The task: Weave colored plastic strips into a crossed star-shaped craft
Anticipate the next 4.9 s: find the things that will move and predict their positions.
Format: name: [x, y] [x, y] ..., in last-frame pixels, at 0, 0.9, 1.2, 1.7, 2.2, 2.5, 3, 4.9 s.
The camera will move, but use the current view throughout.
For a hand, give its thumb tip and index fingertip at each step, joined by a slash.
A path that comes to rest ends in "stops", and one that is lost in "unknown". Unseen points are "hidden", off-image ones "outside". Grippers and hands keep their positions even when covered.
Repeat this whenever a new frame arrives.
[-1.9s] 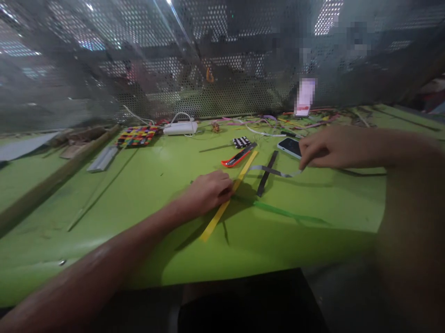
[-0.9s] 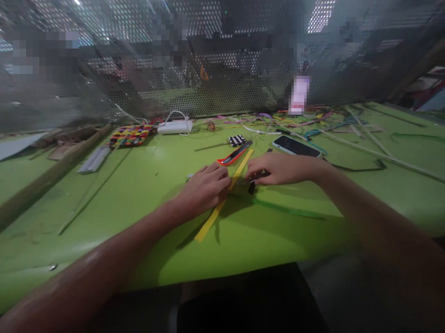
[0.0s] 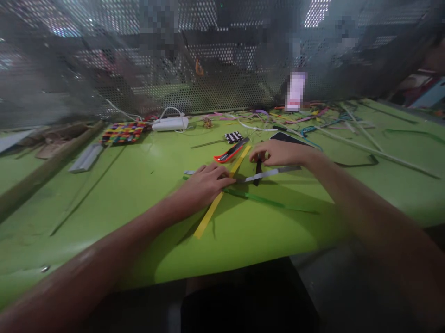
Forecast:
black plastic strip: [259, 167] [258, 145] [254, 175] [238, 191] [239, 185] [238, 186] [235, 188] [268, 176]
left hand: [223, 184]/[236, 182] [223, 183]/[235, 182] [222, 182]/[230, 184] [223, 183]/[227, 186] [225, 179]/[229, 180] [223, 180]/[226, 183] [222, 183]/[225, 184] [225, 182]/[229, 183]
right hand: [263, 165]/[252, 165] [271, 137]/[265, 139] [259, 168]/[258, 171] [242, 182]/[235, 179] [253, 173]/[241, 172] [249, 174]/[240, 175] [250, 175]/[240, 177] [281, 175]/[276, 177]

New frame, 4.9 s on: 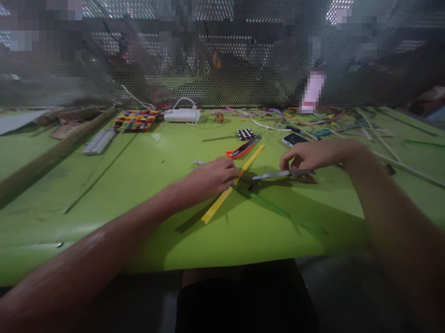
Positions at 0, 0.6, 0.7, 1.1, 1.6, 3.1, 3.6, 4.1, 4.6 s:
silver-gray plastic strip: [256, 179] [256, 177] [257, 176] [255, 176] [257, 175] [244, 178] [246, 187] [240, 179] [242, 180]
black plastic strip: [278, 177] [267, 179] [265, 179] [247, 182] [243, 187] hidden [248, 193] [246, 186] [250, 189]
yellow plastic strip: [234, 183] [235, 181] [235, 181] [235, 182] [236, 182] [234, 181] [239, 186] [242, 184] [244, 187]
green plastic strip: [254, 196] [254, 195] [254, 195] [253, 196] [254, 197] [245, 183] [244, 190] hidden hidden
left hand: [235, 179]/[238, 180] [235, 178]/[237, 180] [235, 178]/[238, 180] [233, 179]/[237, 180] [235, 181]/[242, 181] [227, 180]/[236, 179] [235, 186]/[235, 188] stops

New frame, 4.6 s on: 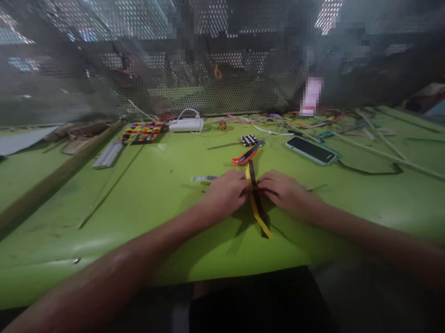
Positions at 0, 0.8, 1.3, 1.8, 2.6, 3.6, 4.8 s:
black plastic strip: [257, 195] [248, 191] [249, 191] [249, 197] [249, 195] [250, 196] [255, 192]
left hand: [245, 191]/[245, 195] [237, 186]/[245, 188] [239, 187]/[248, 186] [240, 186]/[246, 187] [241, 187]/[247, 191] [240, 189]/[244, 195] [241, 188]/[245, 191]
right hand: [260, 190]/[252, 195] [252, 184]/[248, 188] [252, 188]/[248, 187] [254, 193]/[253, 193] [253, 192]/[258, 191] [256, 190]/[250, 191] [255, 188]/[251, 192]

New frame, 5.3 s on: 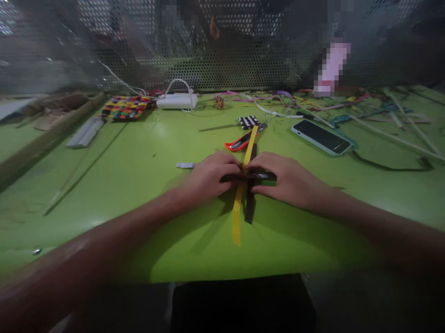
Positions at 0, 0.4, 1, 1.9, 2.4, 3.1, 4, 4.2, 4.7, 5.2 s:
right hand: [249, 186]/[243, 175] [243, 187]/[245, 180] [249, 181]/[245, 185] [251, 179]/[245, 184] [252, 179]/[245, 183] [248, 179]/[246, 181] stops

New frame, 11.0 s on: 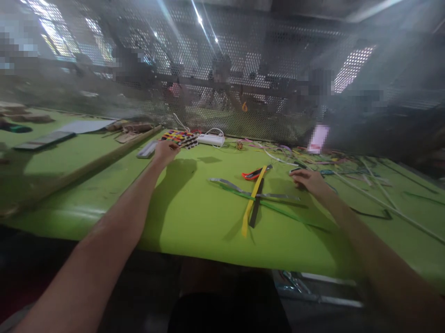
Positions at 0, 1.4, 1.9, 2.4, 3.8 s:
black-and-white checkered woven piece: [188, 141] [195, 161] [195, 161] [193, 159] [203, 148]
left hand: [180, 150]/[179, 150] [187, 152]/[181, 155] [190, 155]/[189, 149] [194, 161]/[192, 159] [205, 149]/[204, 150]

